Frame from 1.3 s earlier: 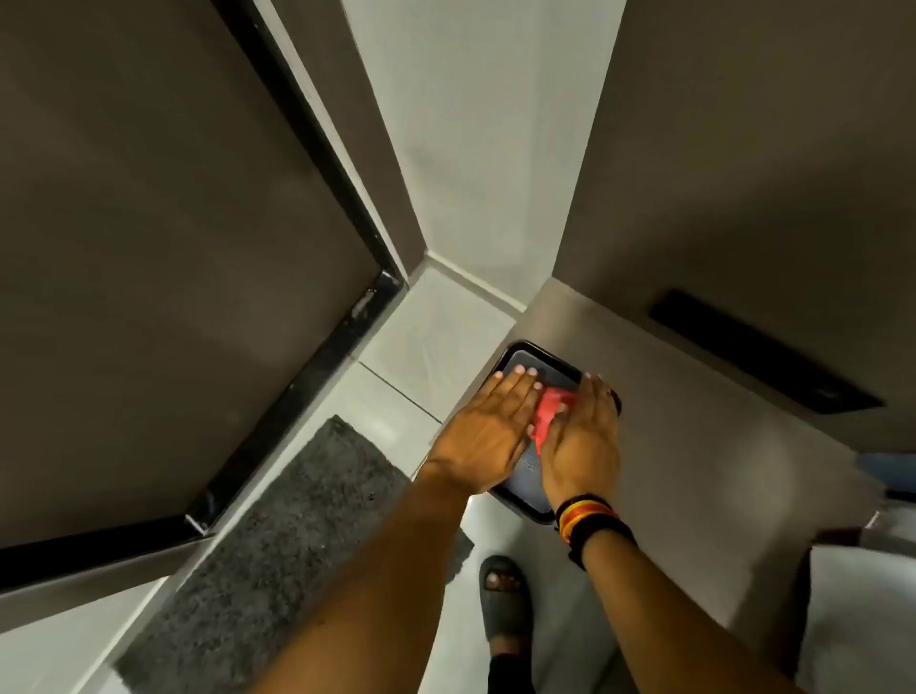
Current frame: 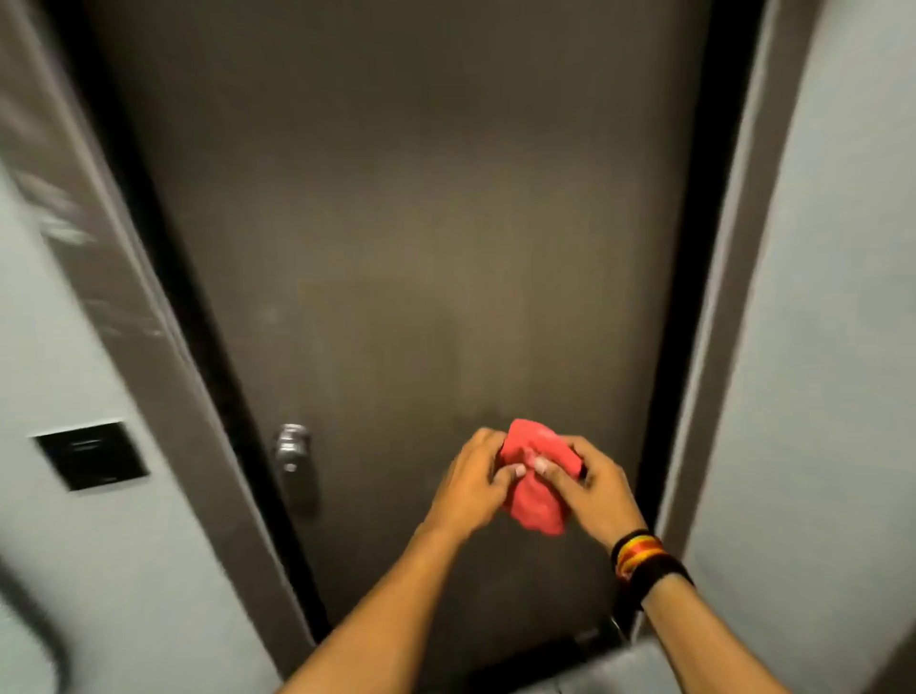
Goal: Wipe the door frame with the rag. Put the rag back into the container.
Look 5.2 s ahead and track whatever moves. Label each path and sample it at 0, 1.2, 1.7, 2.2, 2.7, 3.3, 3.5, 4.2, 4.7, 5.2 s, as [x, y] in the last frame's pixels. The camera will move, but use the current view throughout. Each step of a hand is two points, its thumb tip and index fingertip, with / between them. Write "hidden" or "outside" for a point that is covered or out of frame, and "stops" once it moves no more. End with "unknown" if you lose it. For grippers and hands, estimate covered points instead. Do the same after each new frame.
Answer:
red rag: [538, 474] [116, 344] [83, 237] outside outside [127, 313] [146, 378] [41, 271] [69, 227] [507, 292]
left hand: [516, 472]/[510, 463] outside outside outside outside outside outside outside outside [473, 269]/[478, 261]
right hand: [535, 471]/[543, 449] [151, 361]/[134, 339] [99, 295]/[63, 219] [22, 117]/outside outside [163, 365]/[109, 305] [117, 433]/[138, 370] [40, 279]/[79, 238] [55, 201]/[120, 195] [541, 284]/[548, 264]

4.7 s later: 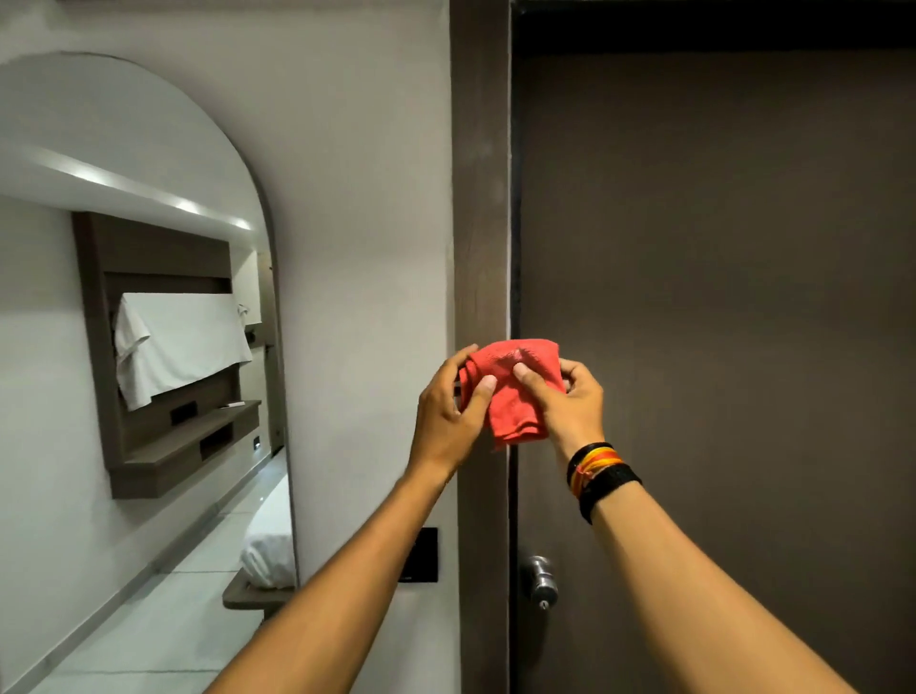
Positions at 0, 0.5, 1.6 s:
red rag: [514, 388] [904, 492] outside
left hand: [491, 374]/[475, 347] [852, 462]/[854, 454] outside
right hand: [517, 371]/[539, 366] outside outside

